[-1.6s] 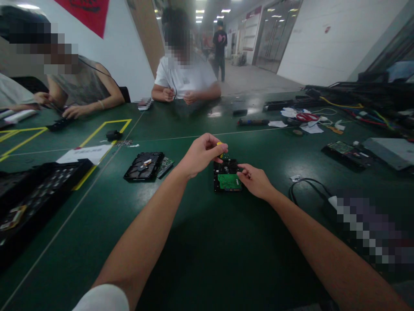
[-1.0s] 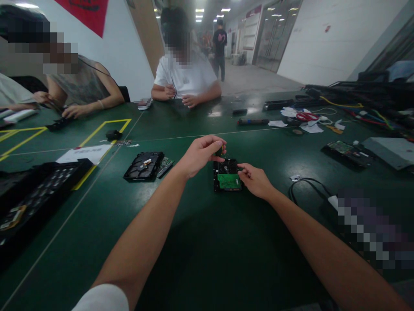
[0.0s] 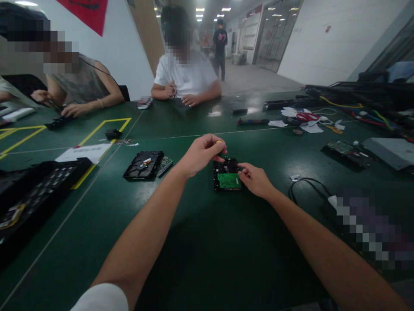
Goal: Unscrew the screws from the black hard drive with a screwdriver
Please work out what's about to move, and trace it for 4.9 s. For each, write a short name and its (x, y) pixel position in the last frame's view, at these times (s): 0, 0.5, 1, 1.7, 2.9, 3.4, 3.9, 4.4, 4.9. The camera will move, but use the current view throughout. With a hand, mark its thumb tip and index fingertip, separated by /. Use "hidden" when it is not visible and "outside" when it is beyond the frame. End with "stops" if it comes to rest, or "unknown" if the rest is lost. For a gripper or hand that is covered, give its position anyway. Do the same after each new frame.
right hand: (240, 173)/(236, 166) (239, 173)/(236, 166) (239, 173)/(236, 166) (239, 173)/(236, 166) (230, 198)/(235, 161) (230, 197)/(231, 166) (232, 193)/(231, 174) stops

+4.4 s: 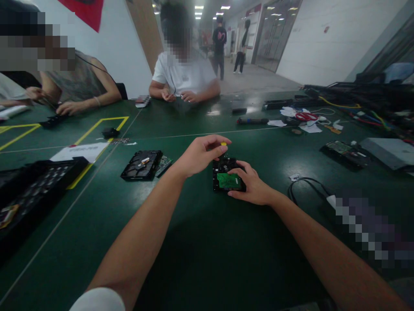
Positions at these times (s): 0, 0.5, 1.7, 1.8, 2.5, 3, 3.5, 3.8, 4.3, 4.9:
left hand: (229, 148)/(232, 144) (230, 148)/(233, 143) (229, 148)/(234, 143) (230, 148)/(234, 143) (230, 148)/(234, 143) (231, 153)/(223, 146) (225, 140)/(229, 143) (221, 137)/(221, 144) (223, 136)/(225, 143) (227, 139)/(222, 144)

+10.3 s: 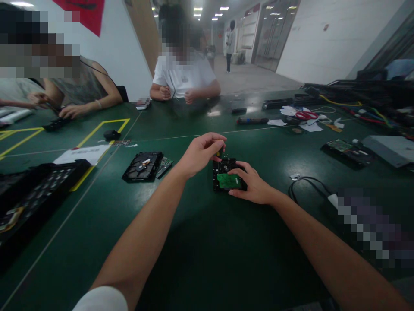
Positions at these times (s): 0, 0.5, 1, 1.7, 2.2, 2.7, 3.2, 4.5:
left hand: (225, 141)/(227, 141) (227, 146)/(223, 142) (219, 139)/(225, 142) (222, 141)/(219, 143) (218, 138)/(225, 148) (228, 142)/(219, 149) (226, 141)/(227, 147) (223, 139)/(227, 141)
right hand: (230, 193)/(228, 173) (231, 194)/(229, 173) (235, 181)/(235, 168) (240, 175)/(237, 164) stops

